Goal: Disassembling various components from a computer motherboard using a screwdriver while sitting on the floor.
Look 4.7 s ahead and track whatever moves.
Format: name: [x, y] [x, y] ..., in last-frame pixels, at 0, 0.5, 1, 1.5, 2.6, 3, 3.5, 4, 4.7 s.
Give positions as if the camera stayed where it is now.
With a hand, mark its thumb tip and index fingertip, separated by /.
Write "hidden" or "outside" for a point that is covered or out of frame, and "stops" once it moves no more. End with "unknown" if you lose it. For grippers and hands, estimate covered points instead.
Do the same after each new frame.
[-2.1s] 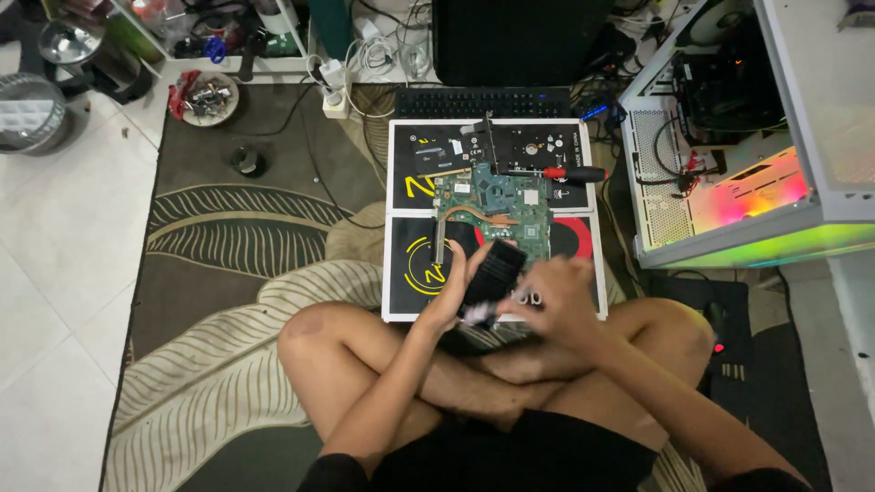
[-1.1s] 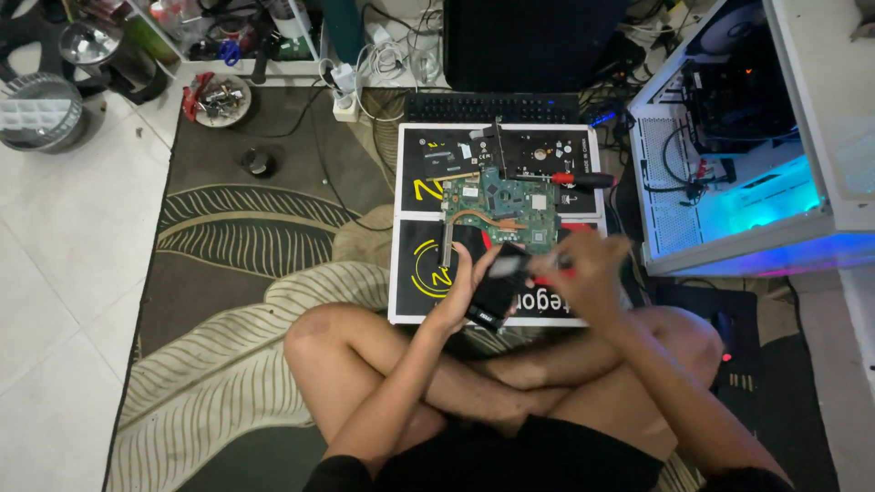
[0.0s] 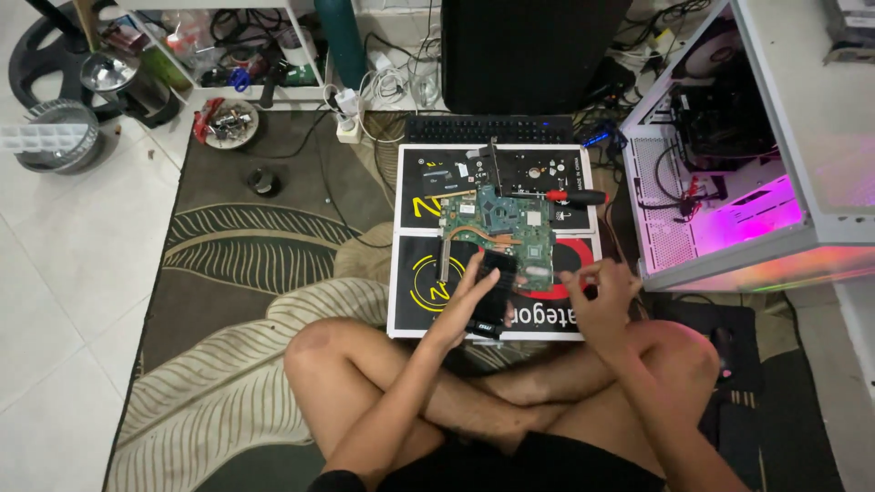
red-handled toothbrush: [563, 277] [562, 281] [552, 294] [519, 322] [514, 323] [537, 291] [510, 328] [549, 260] [520, 321]
left hand: [500, 274]/[502, 256] [491, 269]/[497, 257] [473, 262]/[494, 270] [485, 266]/[493, 261] [487, 269]/[495, 261] [484, 271]/[492, 264] [490, 272]/[494, 267] stops
right hand: [556, 274]/[579, 279] [555, 274]/[572, 286] [544, 300]/[563, 301] [515, 320]/[536, 313] [503, 322]/[527, 314] [523, 291]/[550, 291] [504, 320]/[533, 313] [528, 273]/[557, 278] [505, 315]/[540, 304]

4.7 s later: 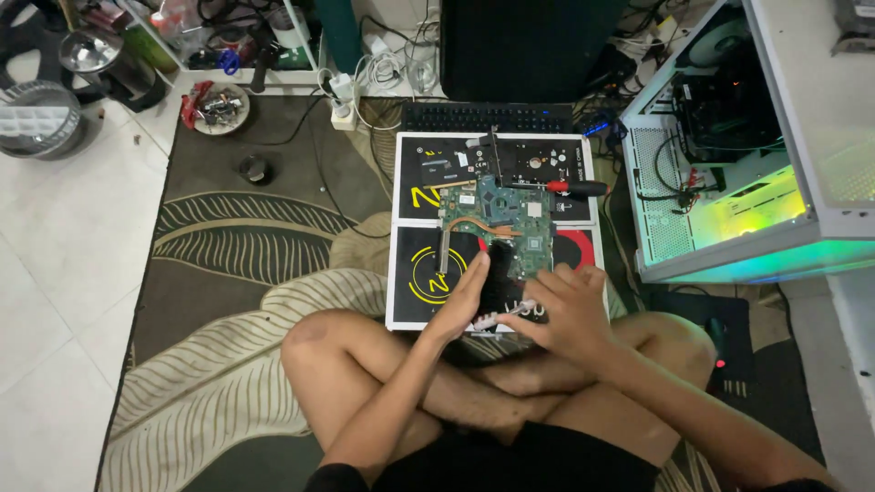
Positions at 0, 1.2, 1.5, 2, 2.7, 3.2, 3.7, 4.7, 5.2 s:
red-handled toothbrush: [517, 313] [519, 314] [519, 318] [561, 251] [543, 289] [568, 247] [565, 247] [555, 256] [557, 255]
left hand: [486, 259]/[486, 253] [495, 267]/[497, 255] [491, 267]/[495, 256] [492, 261]/[489, 253] [496, 265]/[494, 254] [495, 264]/[489, 248] [502, 265]/[491, 236] stops
right hand: [502, 307]/[537, 296] [504, 313]/[535, 292] [508, 316]/[539, 297] [541, 275]/[567, 271] [533, 293]/[553, 290] [564, 243]/[578, 248] [564, 248]/[570, 251] [552, 253]/[562, 254] [555, 251]/[564, 255]

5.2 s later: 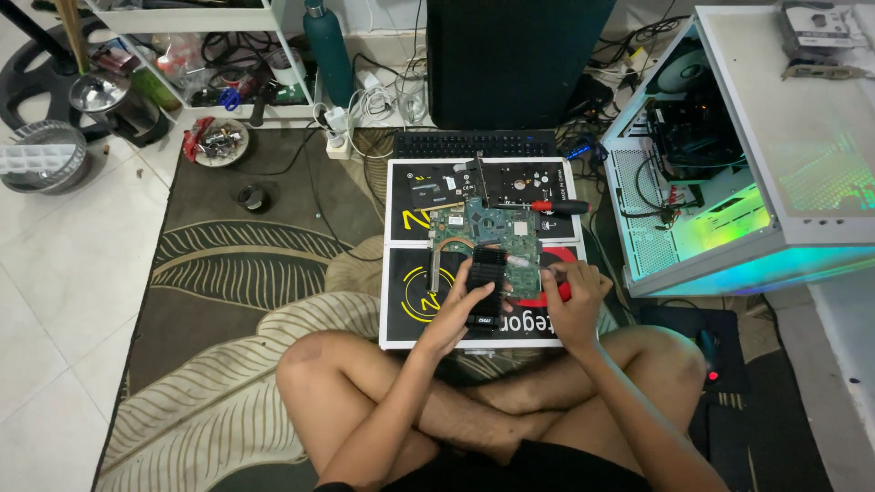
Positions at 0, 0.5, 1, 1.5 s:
red-handled toothbrush: [544, 272] [543, 268] [522, 283] [520, 285]
left hand: [491, 282]/[485, 257] [480, 272]/[486, 254] [473, 272]/[486, 254] [464, 268]/[487, 264]
right hand: [542, 268]/[551, 272] [545, 269]/[550, 265] [531, 290]/[525, 285] [533, 297]/[525, 288]

